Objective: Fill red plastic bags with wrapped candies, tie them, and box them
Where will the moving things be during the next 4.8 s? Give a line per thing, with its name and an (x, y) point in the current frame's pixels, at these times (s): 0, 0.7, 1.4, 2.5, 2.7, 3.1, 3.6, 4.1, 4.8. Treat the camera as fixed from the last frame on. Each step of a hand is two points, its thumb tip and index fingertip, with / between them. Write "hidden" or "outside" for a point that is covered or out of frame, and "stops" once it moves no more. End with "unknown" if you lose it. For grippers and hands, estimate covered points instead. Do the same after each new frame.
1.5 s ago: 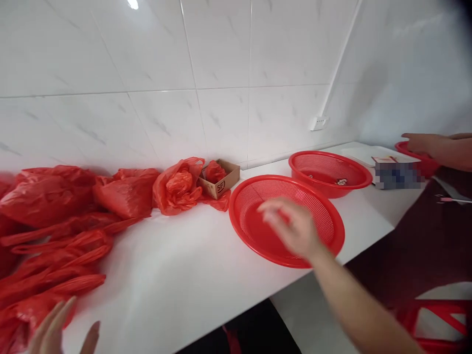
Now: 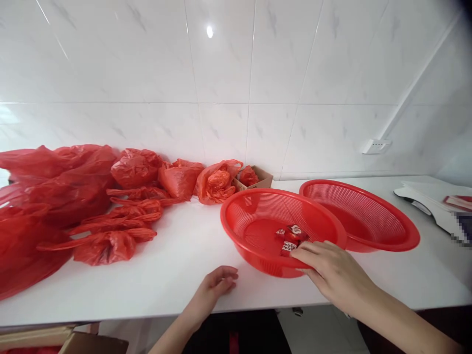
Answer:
red plastic colander basket: (282, 230) (301, 213) stops
red plastic bag: hidden hidden (217, 190) (217, 242) (217, 255) (215, 286) (222, 278) (232, 272) (261, 305)
handful of wrapped candies: (289, 246) (289, 246) (289, 246) (289, 246) (289, 246) (289, 246) (289, 246) (289, 246) (299, 225)
left hand: (234, 276)/(239, 274) (213, 258)/(218, 257) (213, 222)/(203, 205) (196, 269)/(199, 267) (200, 279)/(203, 271) (178, 273)/(174, 270) (202, 274)/(208, 261) (177, 278)/(204, 265) (200, 292)/(209, 260)
right hand: (310, 261)/(290, 261) (234, 206)/(232, 202) (226, 200)/(223, 196) (240, 269)/(235, 263) (218, 270)/(214, 278) (218, 327)/(215, 326) (236, 291)/(224, 263) (258, 289)/(246, 271) (300, 239)/(292, 225)

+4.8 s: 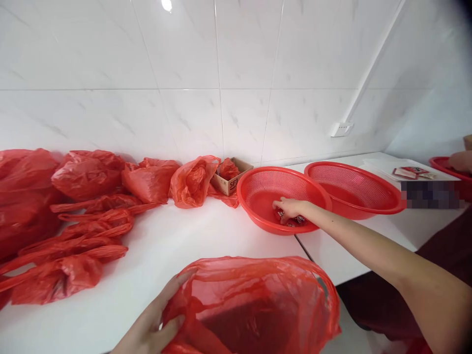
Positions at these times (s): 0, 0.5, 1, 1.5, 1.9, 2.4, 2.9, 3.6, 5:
red plastic bag: (251, 305) (236, 276) (241, 278) (242, 279) (243, 278) (241, 279) (246, 279) stops
handful of wrapped candies: (282, 213) (261, 183) (227, 293) stops
handful of wrapped candies: (296, 221) (296, 221) (293, 220) (289, 219) (275, 206) (237, 273) (244, 273) stops
handful of wrapped candies: (294, 213) (294, 213) (294, 213) (294, 213) (294, 213) (294, 213) (294, 213) (280, 218) (271, 219)
left hand: (183, 309)/(192, 270) (192, 289)/(194, 254) (201, 292)/(194, 252) (201, 294)/(195, 257) (202, 289)/(196, 253) (207, 291)/(197, 255) (208, 292)/(199, 254) (207, 291)/(200, 255) (207, 297)/(198, 261)
right hand: (284, 226)/(275, 213) (259, 185)/(253, 186) (241, 227)/(233, 223) (291, 232)/(288, 228) (267, 203)/(267, 198) (236, 267)/(223, 256) (275, 208)/(275, 191) (273, 220)/(273, 218) (273, 229)/(272, 228)

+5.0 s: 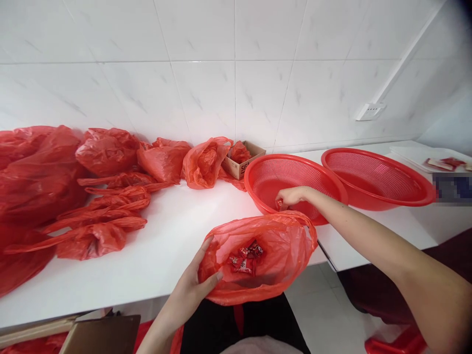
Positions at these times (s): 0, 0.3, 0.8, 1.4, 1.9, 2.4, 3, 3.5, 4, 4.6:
red plastic bag: (257, 258) (257, 257) (254, 261) (223, 277) (223, 277) (217, 272) (198, 262) (209, 275) (204, 275) (193, 269)
handful of wrapped candies: (282, 204) (280, 184) (238, 255) (210, 279) (210, 279) (210, 279) hidden hidden hidden hidden
left hand: (220, 267)/(211, 236) (220, 268)/(212, 237) (220, 269)/(211, 237) (180, 264)/(175, 241) (185, 253)/(167, 232) (154, 275)/(146, 250) (103, 261)/(102, 254) (94, 267)/(113, 246) unknown
right hand: (284, 213)/(283, 212) (277, 186)/(279, 186) (238, 252)/(239, 250) (297, 236)/(288, 232) (292, 213)/(289, 205) (266, 255)/(264, 231) (299, 191)/(274, 186) (280, 207)/(276, 204) (264, 199)/(268, 199) (207, 215)/(196, 200)

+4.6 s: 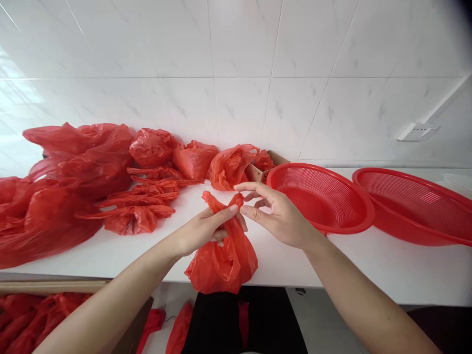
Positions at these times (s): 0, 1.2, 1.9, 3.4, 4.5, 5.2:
red plastic bag: (223, 254) (236, 246) (224, 251) (232, 243) (225, 245) (234, 248)
left hand: (238, 206)/(239, 231) (227, 227)/(241, 216) (195, 234)/(202, 240) (213, 226)/(211, 232) (197, 232)/(196, 244) (234, 234)/(237, 231)
right hand: (240, 209)/(232, 194) (244, 219)/(241, 221) (245, 226)/(242, 224) (238, 218)/(241, 216) (247, 217)/(249, 225) (250, 218)/(255, 228)

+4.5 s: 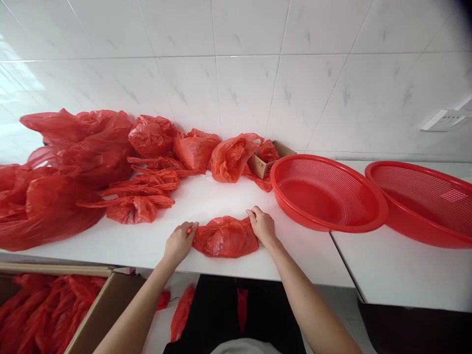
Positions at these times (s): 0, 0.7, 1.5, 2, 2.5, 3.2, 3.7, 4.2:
red plastic bag: (225, 237) (233, 241) (185, 250) hidden hidden (124, 220) (118, 217) (117, 219)
left hand: (196, 224)/(196, 235) (234, 227)/(238, 224) (191, 237)/(189, 241) unknown

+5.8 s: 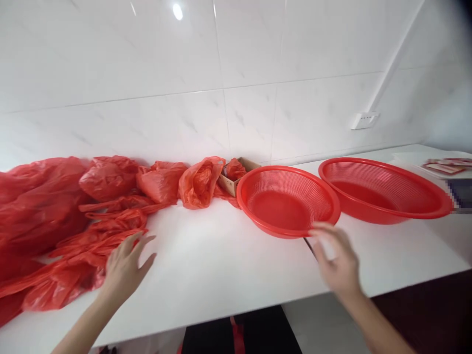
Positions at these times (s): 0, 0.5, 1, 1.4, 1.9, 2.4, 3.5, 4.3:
red plastic bag: hidden hidden (197, 188) (193, 170) (159, 178) (211, 306) (214, 313) (218, 270)
left hand: (151, 252)/(155, 230) (212, 194)/(210, 185) (203, 193)/(200, 187) (192, 164)/(189, 160) (154, 188)/(154, 179) (181, 283)/(181, 278) unknown
right hand: (315, 242)/(310, 233) (253, 269)/(250, 269) (249, 271)/(248, 271) (250, 271)/(248, 271) (251, 270)/(250, 267) (236, 274)/(235, 277) (236, 297)/(234, 305) (225, 269)/(222, 262)

